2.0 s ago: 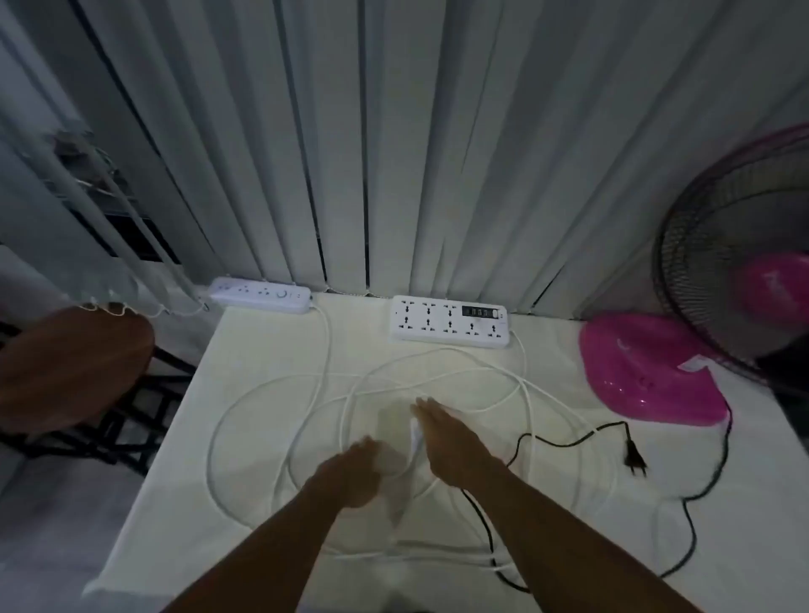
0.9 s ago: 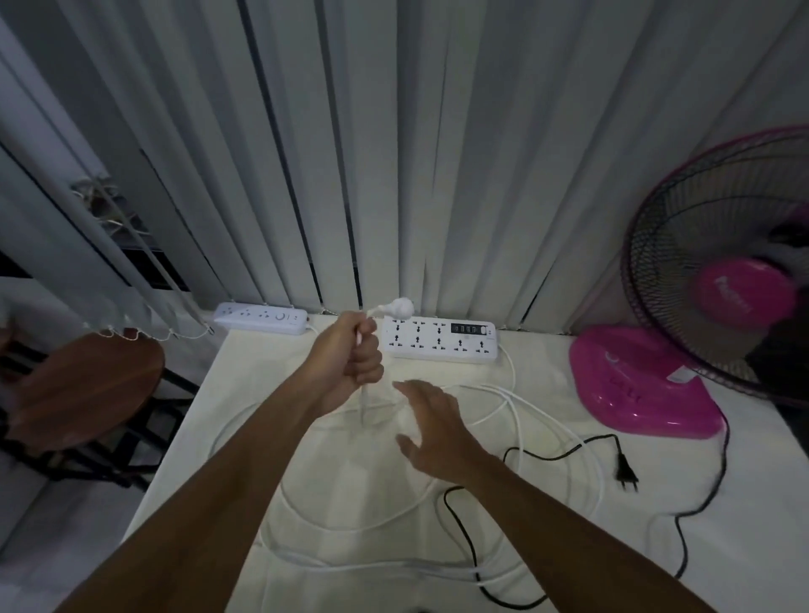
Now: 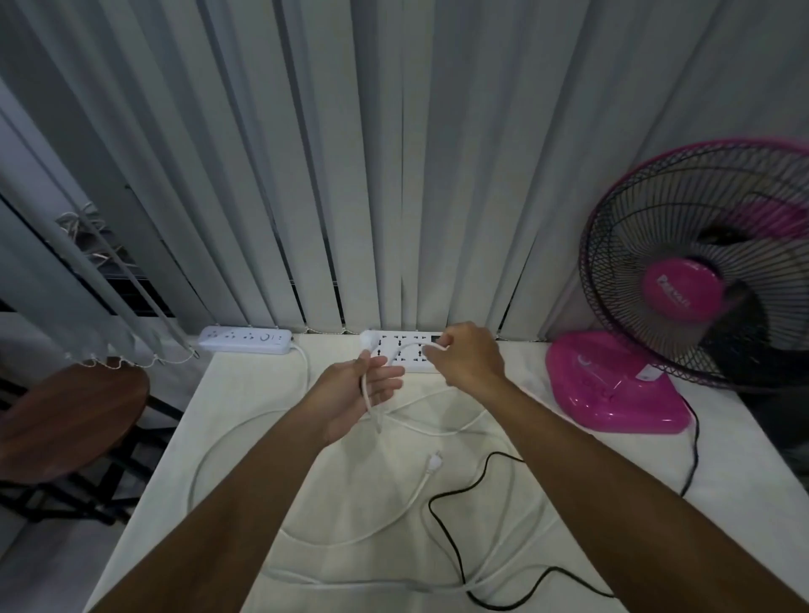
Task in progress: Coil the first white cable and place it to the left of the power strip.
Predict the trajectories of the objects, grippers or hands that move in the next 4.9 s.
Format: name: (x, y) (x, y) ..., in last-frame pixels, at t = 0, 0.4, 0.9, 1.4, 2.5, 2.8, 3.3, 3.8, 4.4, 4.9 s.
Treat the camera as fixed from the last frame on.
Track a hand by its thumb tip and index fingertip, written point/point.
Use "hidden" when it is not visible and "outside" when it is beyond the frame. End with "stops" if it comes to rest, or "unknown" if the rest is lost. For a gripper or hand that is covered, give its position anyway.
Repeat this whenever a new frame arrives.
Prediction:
white cable of the slim power strip: (386, 411) (393, 397) (404, 410) (404, 419) (403, 402) (413, 384) (407, 402) (356, 393) (324, 368) (316, 365)
left hand: (371, 352)/(389, 363) (363, 341)/(385, 342) (374, 331)/(380, 339) (388, 330)/(387, 354) (403, 347)/(417, 370) (393, 341)/(416, 352) (377, 348)/(384, 352) (339, 337)/(350, 358) (302, 305)/(298, 314) (285, 299)/(287, 313)
right hand: (427, 349)/(440, 356) (416, 417)/(428, 425) (457, 427)/(456, 429) (461, 389)/(468, 404) (439, 332)/(452, 348) (433, 341)/(427, 330) (452, 383)/(453, 379) (380, 349)/(364, 355) (379, 379)/(368, 397) (403, 403)/(399, 423)

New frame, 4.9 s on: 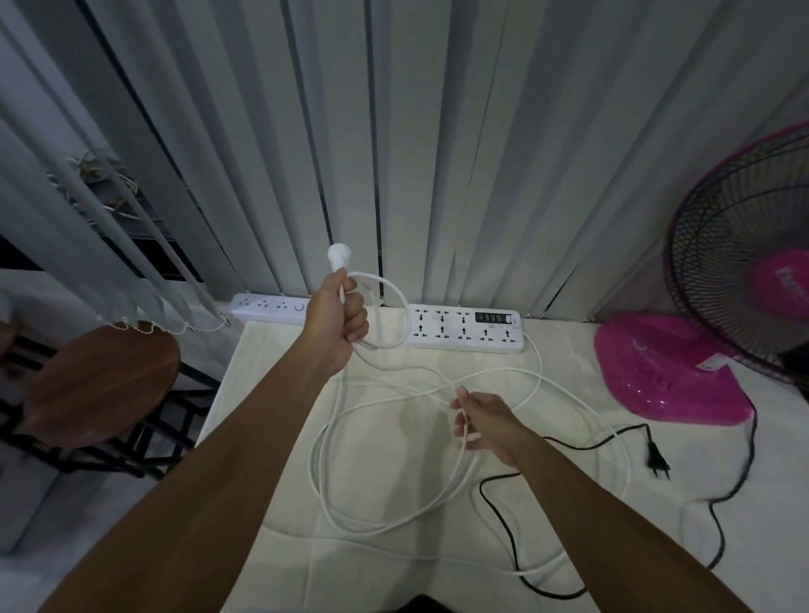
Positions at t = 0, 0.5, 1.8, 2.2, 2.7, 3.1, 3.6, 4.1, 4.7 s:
white cable of the slim power strip: (373, 348) (373, 357) (323, 311) (334, 321) (321, 304) (330, 309) (343, 304) (353, 313) (356, 320)
left hand: (345, 276)/(350, 294) (378, 312)/(394, 324) (298, 268)/(297, 278) (333, 292)/(336, 315) (323, 295)/(339, 295) (328, 303)/(329, 292) (320, 298)/(317, 298) (336, 301)/(341, 318) (321, 318)/(312, 307)
right hand: (458, 387)/(453, 408) (407, 312)/(395, 311) (388, 347)/(396, 387) (377, 311)/(375, 311) (345, 328)/(343, 308) (349, 339)/(349, 306) (374, 304)/(369, 294) (372, 311)/(381, 297) (372, 351)/(376, 325)

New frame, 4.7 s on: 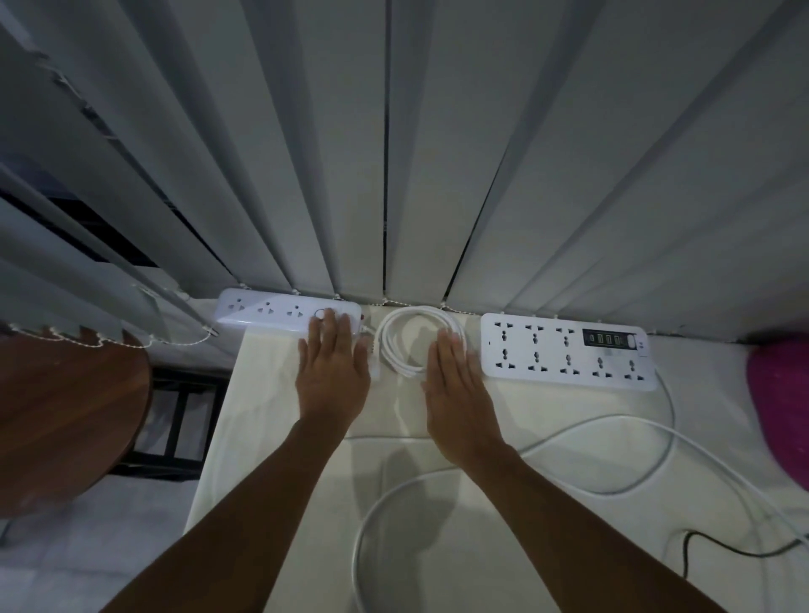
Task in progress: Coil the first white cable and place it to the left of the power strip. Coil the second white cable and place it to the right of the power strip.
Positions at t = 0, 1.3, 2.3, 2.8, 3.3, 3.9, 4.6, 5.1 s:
white cable of the wide power strip: (544, 455) outside hidden hidden hidden hidden hidden hidden
left hand: (359, 339)/(342, 315) (576, 594)/(569, 587) outside (537, 456)/(556, 441) (607, 475)/(649, 472) (652, 414)/(701, 484) (639, 481)/(636, 507) (605, 434)/(646, 446)
right hand: (433, 385)/(438, 346) (610, 573)/(604, 563) (553, 606)/(518, 608) (694, 435)/(686, 446) outside/(660, 593) (623, 553)/(604, 547) (691, 419)/(731, 436) (669, 586)/(644, 492)

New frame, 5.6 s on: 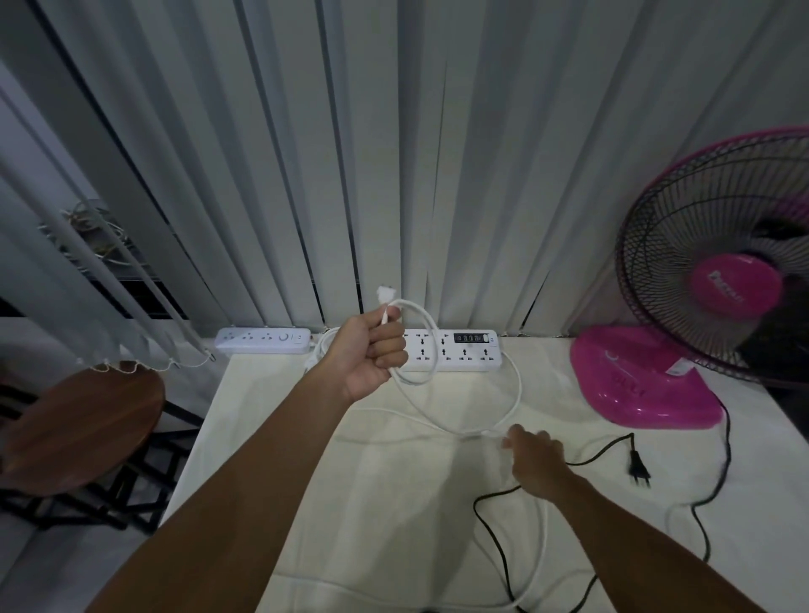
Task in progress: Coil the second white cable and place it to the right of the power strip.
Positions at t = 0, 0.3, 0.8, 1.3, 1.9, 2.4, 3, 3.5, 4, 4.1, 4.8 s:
white cable of the wide power strip: (426, 386) (429, 392) (421, 389) (426, 378) (414, 403) (406, 383) (416, 383) (412, 346) (415, 392) (418, 391) (434, 347)
left hand: (393, 313)/(393, 316) (407, 312)/(422, 333) (405, 336)/(429, 343) (398, 312)/(403, 316) (415, 346)/(422, 369) (386, 331)/(404, 338) (406, 328)/(412, 337) (387, 283)/(388, 285) (412, 330)/(420, 354) (410, 333)/(427, 356) (400, 302)/(405, 300)
right hand: (526, 455)/(507, 443) (498, 413)/(498, 421) (435, 374)/(426, 360) (467, 451)/(466, 466) (465, 346)/(456, 354) (407, 391)/(421, 397) (432, 414)/(437, 447) (439, 455)/(439, 479) (475, 327)/(455, 337) (450, 322)/(431, 328) (465, 447)/(456, 453)

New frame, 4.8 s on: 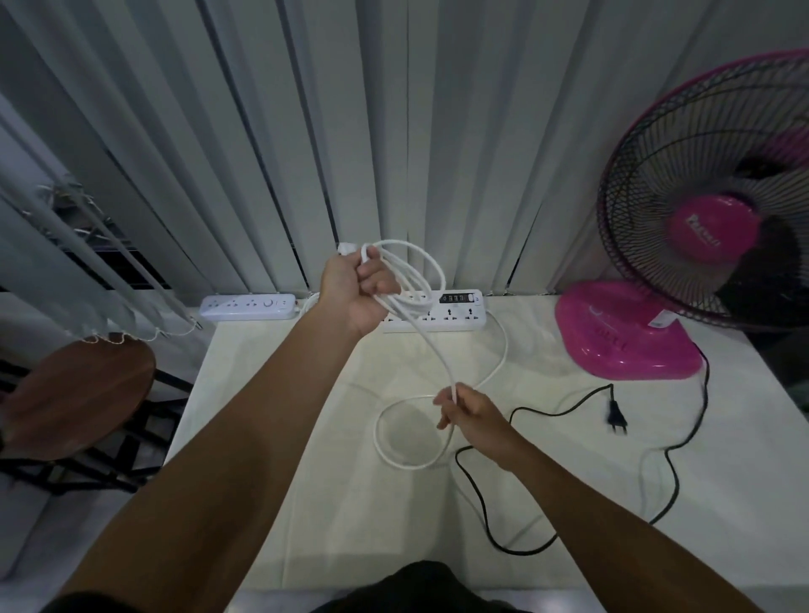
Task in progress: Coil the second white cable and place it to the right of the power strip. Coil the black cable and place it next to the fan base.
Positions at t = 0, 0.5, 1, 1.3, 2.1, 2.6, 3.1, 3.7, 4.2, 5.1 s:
white cable of the wide power strip: (410, 303) (455, 327) (463, 342) (440, 313) (476, 341) (500, 298) (520, 305) (521, 303) (521, 302) (527, 308)
black fan cable: (582, 455) (582, 455) (582, 455) (582, 455) (582, 455) (582, 455) (582, 455) (582, 455) (582, 455) (565, 482)
left hand: (372, 258)/(374, 254) (465, 261)/(466, 292) (458, 301)/(473, 312) (415, 276)/(428, 282) (498, 279)/(491, 321) (488, 284)/(518, 290) (506, 290)/(513, 286) (495, 288)/(493, 290) (515, 309)/(497, 285) (529, 358)/(519, 332)
right hand: (444, 401)/(435, 406) (506, 347)/(509, 357) (472, 319)/(466, 301) (471, 347)/(464, 340) (523, 332)/(528, 338) (523, 302)/(516, 290) (531, 336)/(539, 297) (545, 310)/(536, 273) (518, 316)/(531, 293) (609, 384)/(604, 368)

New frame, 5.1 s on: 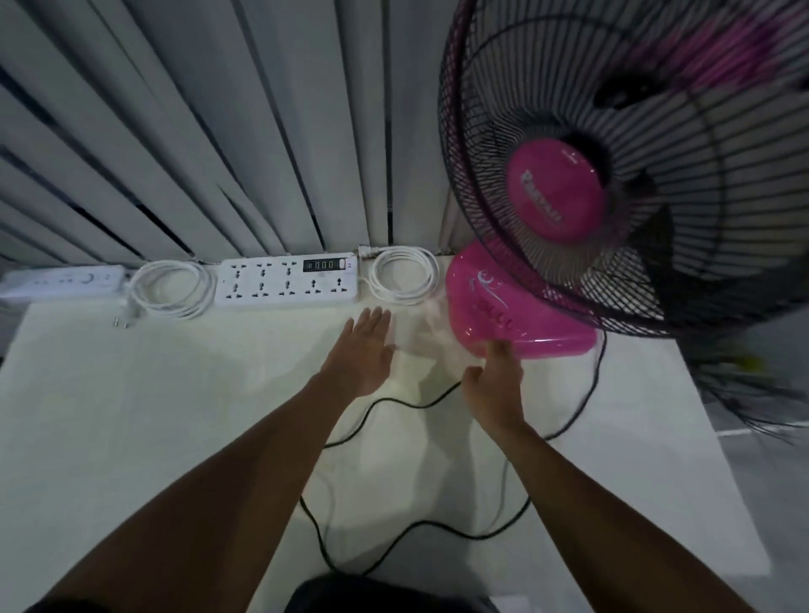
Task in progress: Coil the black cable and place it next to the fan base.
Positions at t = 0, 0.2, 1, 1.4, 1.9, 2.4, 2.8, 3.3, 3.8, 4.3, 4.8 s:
black fan cable: (442, 468) (448, 462) (428, 477) (439, 437) (451, 442) (477, 423) (468, 422) (471, 398) (443, 378) (451, 362) (458, 370)
left hand: (389, 343)/(384, 310) (393, 378)/(385, 346) (377, 369)/(388, 382) (378, 379)/(402, 403) (383, 356)/(410, 351) (407, 366)/(425, 406) (370, 322)/(391, 320) (409, 367)/(432, 392) (385, 339)/(401, 332) (411, 332)/(442, 346) (439, 380)/(457, 393)
right hand: (478, 373)/(478, 352) (485, 386)/(492, 381) (402, 477)/(420, 422) (440, 405)/(445, 356) (417, 434)/(402, 399) (435, 350)/(452, 370) (420, 401)/(415, 402) (444, 346)/(454, 358) (422, 390)/(448, 409) (460, 362)/(440, 362) (461, 375)/(479, 400)

